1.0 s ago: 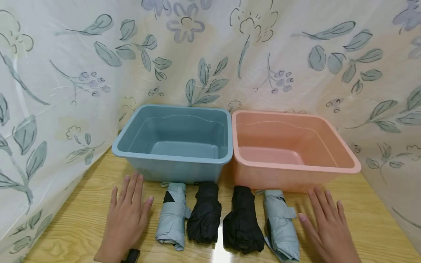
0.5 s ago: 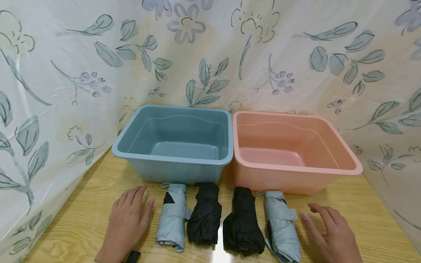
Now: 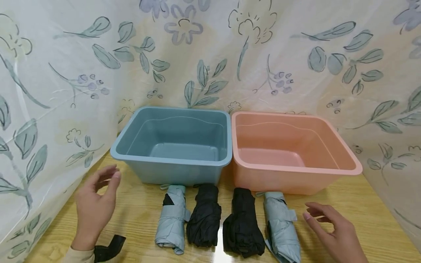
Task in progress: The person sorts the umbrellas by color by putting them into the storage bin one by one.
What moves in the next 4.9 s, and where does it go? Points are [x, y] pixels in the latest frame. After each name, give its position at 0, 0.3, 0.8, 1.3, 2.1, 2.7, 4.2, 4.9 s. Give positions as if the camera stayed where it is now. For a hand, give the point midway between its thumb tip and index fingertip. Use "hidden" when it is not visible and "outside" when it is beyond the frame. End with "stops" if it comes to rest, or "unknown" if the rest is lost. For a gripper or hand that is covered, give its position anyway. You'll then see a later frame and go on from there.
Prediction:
light blue folded umbrella: [282, 227] [282, 227] [282, 227] [280, 227] [278, 225] [279, 226] [288, 222] [260, 195]
left hand: [117, 169] [108, 142] [123, 135] stops
right hand: [307, 210] [301, 208] [291, 210] [280, 213] [275, 214] [275, 215] [288, 213] [257, 186]

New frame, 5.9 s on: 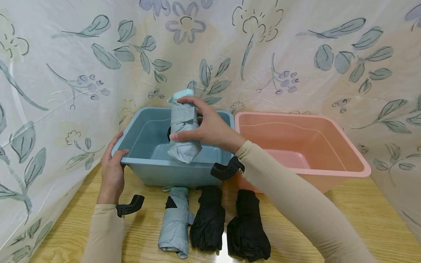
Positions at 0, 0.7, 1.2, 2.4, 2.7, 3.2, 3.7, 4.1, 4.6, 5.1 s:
light blue folded umbrella: [184, 126] [156, 129] [151, 131] [143, 148] [141, 153] [142, 156] [150, 150] stops
right hand: [176, 117] [152, 118] [147, 122] [142, 137] [141, 139] [139, 139] [139, 136] [137, 133] [138, 132] [151, 136]

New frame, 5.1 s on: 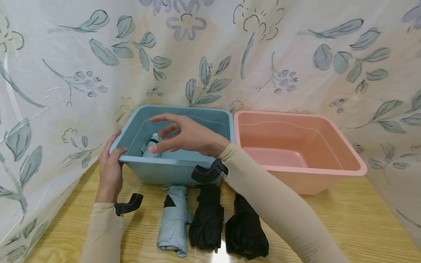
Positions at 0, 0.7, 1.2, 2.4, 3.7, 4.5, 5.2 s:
black folded umbrella: [246, 226] [246, 226] [246, 226] [245, 226] [246, 224] [252, 225] [279, 186]
right hand: [152, 134] [199, 166] [234, 189] [243, 212] [241, 214] [246, 214] [276, 170]

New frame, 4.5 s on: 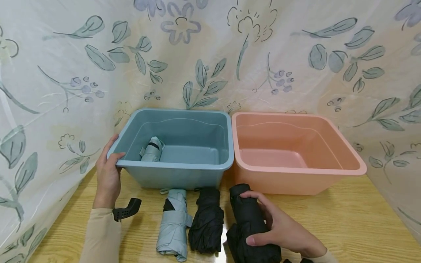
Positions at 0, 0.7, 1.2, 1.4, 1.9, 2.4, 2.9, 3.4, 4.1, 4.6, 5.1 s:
black folded umbrella: [252, 226] [277, 186] [274, 135] [267, 131] [255, 136] [252, 144] [251, 148] [250, 150] [248, 153] stops
right hand: [246, 215] [275, 170] [270, 121] [263, 118] [249, 125] [243, 137] [241, 143] [239, 144] [239, 143] [239, 141] [244, 134]

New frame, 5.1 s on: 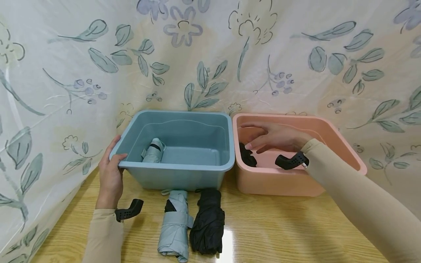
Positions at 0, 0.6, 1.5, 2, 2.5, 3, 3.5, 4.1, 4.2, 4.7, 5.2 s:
right hand: [245, 135] [256, 148] [222, 209] [208, 207] [204, 208] stops

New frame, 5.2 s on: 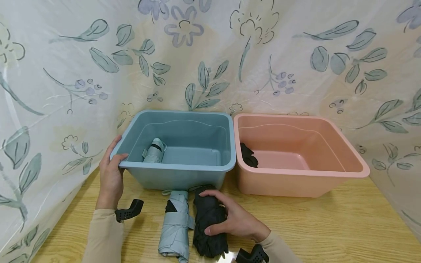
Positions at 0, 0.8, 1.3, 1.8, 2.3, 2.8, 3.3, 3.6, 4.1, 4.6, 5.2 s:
black folded umbrella: [210, 222] [216, 226] [250, 205] [281, 156] [278, 136] [270, 142] [269, 149] [269, 153] [264, 155] stops
right hand: [204, 211] [210, 216] [245, 194] [274, 146] [272, 126] [264, 134] [262, 145] [262, 149] [262, 149] [264, 144] [263, 139]

